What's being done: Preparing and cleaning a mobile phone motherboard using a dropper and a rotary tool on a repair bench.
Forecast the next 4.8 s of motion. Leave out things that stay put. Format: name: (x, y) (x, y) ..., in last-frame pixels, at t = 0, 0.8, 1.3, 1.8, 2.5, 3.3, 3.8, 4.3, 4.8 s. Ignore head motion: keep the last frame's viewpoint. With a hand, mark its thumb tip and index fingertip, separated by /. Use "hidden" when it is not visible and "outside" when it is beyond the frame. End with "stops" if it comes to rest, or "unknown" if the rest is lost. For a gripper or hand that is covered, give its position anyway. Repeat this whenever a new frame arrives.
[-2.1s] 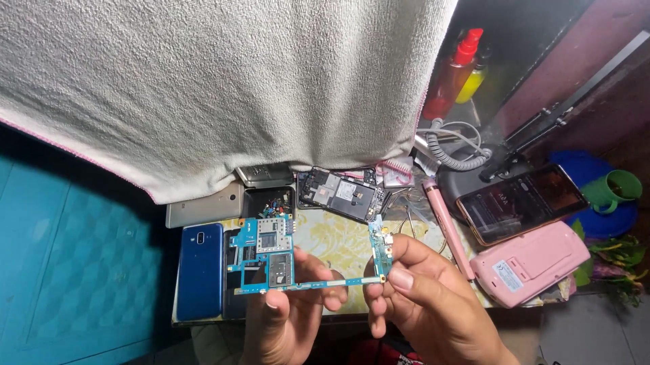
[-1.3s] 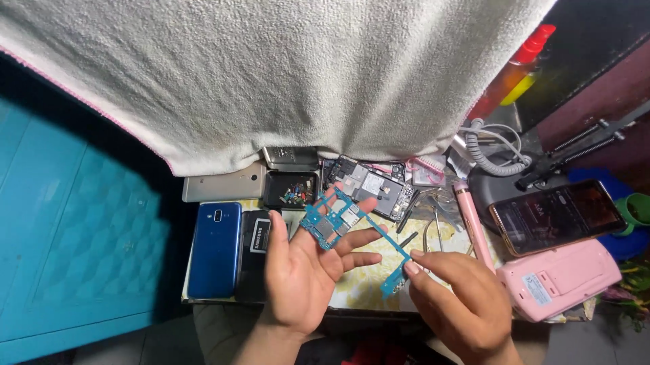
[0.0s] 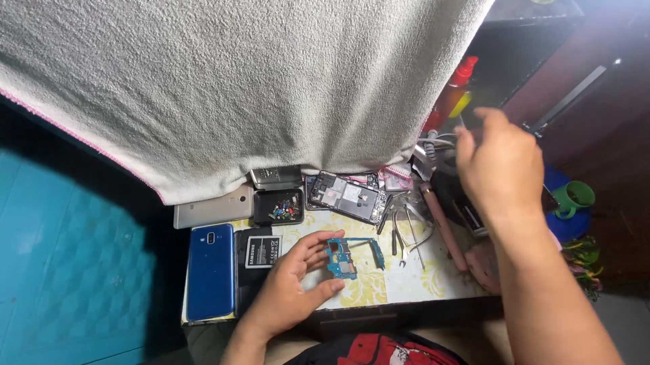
small clear glass bottle: hidden hidden hidden (361, 273) (367, 298) (352, 279) (362, 292) (288, 277) (281, 272)
white-capped dropper: hidden hidden hidden (383, 267) (387, 278) (370, 266) (380, 283) (370, 247) (337, 251)
left hand: (344, 284)/(338, 238) (329, 281)/(328, 241) (349, 289)/(339, 245) (360, 291)/(359, 247) (393, 316)/(385, 295) (370, 288)/(357, 263) (372, 299)/(363, 277) (304, 277)/(300, 269) (298, 269)/(293, 260)
right hand: (464, 130)/(480, 113) (573, 14)/(586, 23) outside/(588, 34) (389, 279)/(390, 270) (367, 273)/(398, 280) (368, 286)/(378, 221) (375, 290)/(373, 274) (380, 246)/(380, 237) (337, 253)/(333, 247)

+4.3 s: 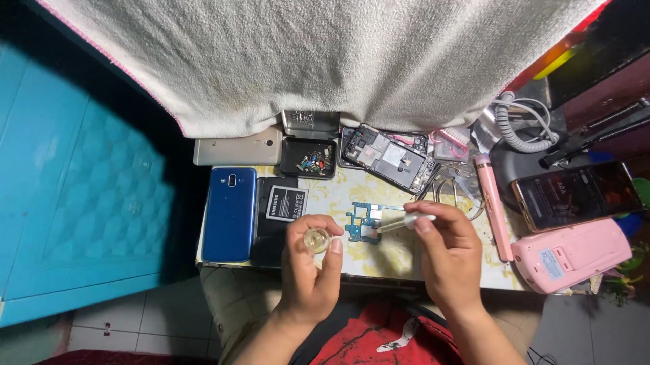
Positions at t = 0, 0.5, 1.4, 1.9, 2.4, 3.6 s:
small clear glass bottle: (316, 241) (307, 233) (313, 227) (317, 227) (326, 228) (403, 260)
white-capped dropper: (408, 220) (371, 220) (377, 192) (438, 200) (451, 223) (430, 257)
left hand: (333, 243)/(329, 234) (327, 234)/(322, 223) (331, 228)/(325, 216) (335, 228)/(327, 216) (342, 229)/(333, 215) (409, 267)/(412, 239)
right hand: (421, 222)/(422, 211) (372, 222)/(368, 215) (371, 192)/(370, 186) (438, 194)/(438, 191) (452, 218)/(453, 215) (424, 265)/(436, 239)

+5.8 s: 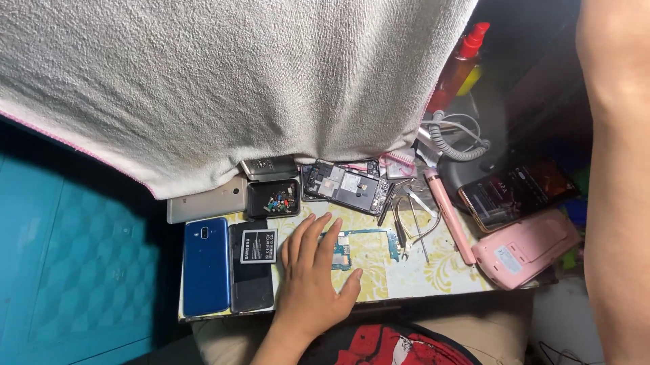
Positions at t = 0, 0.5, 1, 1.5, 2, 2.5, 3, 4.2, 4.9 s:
small pink brush: (399, 159) (399, 159) (399, 159) (402, 161) (417, 198) (399, 257) (392, 253) (332, 256) (320, 244)
left hand: (358, 270)/(340, 223) (353, 265)/(335, 224) (350, 264)/(338, 227) (353, 265)/(338, 227) (346, 266)/(337, 227) (347, 270)/(337, 225) (345, 267)/(331, 224) (342, 273)/(298, 219) (301, 276)/(281, 231)

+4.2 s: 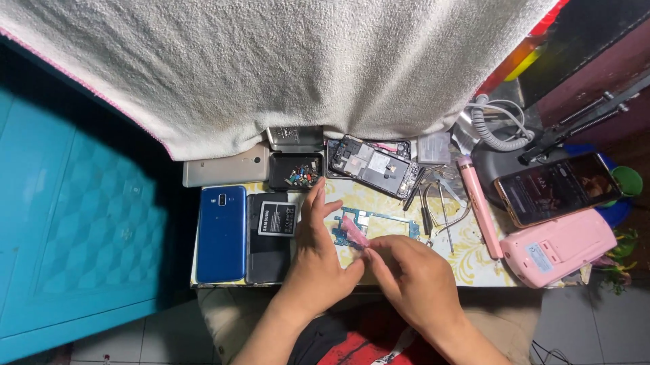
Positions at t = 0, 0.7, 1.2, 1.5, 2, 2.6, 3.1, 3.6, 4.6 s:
small pink brush: (354, 232) (342, 219) (408, 173) (426, 144) stops
silver rotary tool handpiece with coiled cord: (466, 123) (466, 123) (466, 123) (466, 123) (466, 123) (460, 114) (473, 112) (514, 137) (350, 264)
left hand: (363, 250)/(326, 190) (322, 250)/(309, 200) (351, 249)/(327, 202) (361, 248)/(341, 201) (362, 256)/(347, 205) (368, 256)/(349, 209) (373, 259)/(355, 207) (378, 261)/(357, 209) (362, 272)/(361, 300)
right hand: (370, 254)/(374, 246) (359, 236)/(363, 229) (423, 192)/(429, 184) (448, 157)/(449, 146) (558, 169)/(567, 151) (477, 119)/(483, 111) (494, 127)/(502, 126) (518, 174)/(547, 187) (446, 288)/(417, 297)

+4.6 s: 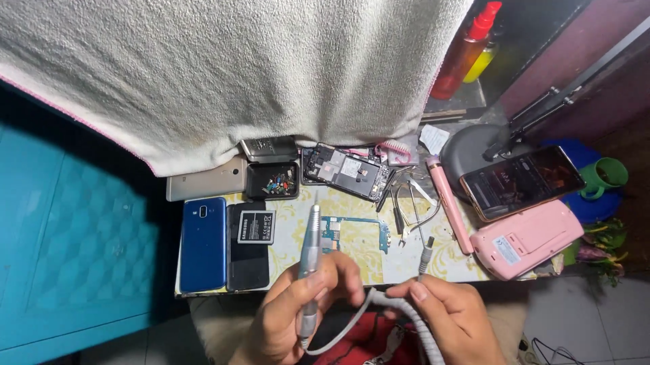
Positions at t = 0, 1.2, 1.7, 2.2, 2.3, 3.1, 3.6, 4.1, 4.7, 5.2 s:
silver rotary tool handpiece with coiled cord: (309, 269) (385, 319) (415, 271) (447, 265) (444, 265) (456, 254) (462, 250) (469, 250) (438, 272) (372, 266)
left hand: (318, 275)/(320, 303) (408, 314)/(414, 284) (431, 272)/(412, 294) (444, 270)/(444, 286) (443, 272)/(436, 290) (459, 259)/(441, 280) (454, 262)/(445, 278) (454, 259)/(450, 275) (443, 279)/(448, 267) (380, 269)/(398, 256)
right hand: (415, 290)/(390, 300) (436, 264)/(427, 276) (533, 254)/(533, 252) (511, 245)/(513, 235) (511, 245)/(513, 235) (510, 246)/(505, 233) (513, 245)/(504, 234) (510, 245)/(503, 234) (506, 252)/(504, 235) (466, 263)/(495, 237)

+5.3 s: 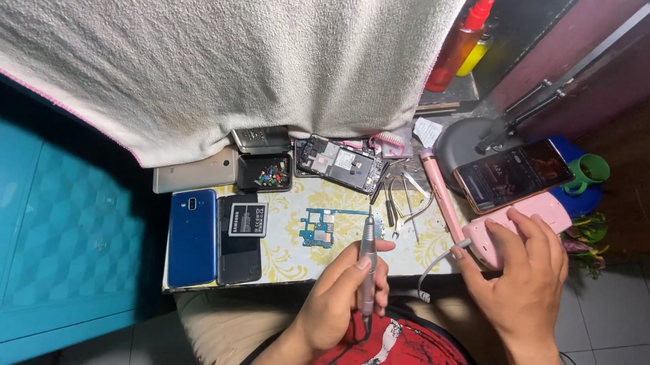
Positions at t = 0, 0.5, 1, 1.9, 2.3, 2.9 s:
silver rotary tool handpiece with coiled cord: (368, 266) (372, 261) (411, 288) (491, 290) (422, 280) (571, 314)
left hand: (367, 259)/(393, 247) (375, 259)/(370, 245) (403, 290)/(406, 266) (359, 247)/(348, 218) (338, 234)/(338, 215) (330, 242)/(341, 224)
right hand: (460, 255)/(490, 227) (383, 315)/(366, 316) (413, 306)/(423, 284) (468, 270)/(480, 270) (393, 263)/(405, 241) (605, 329)/(569, 304)

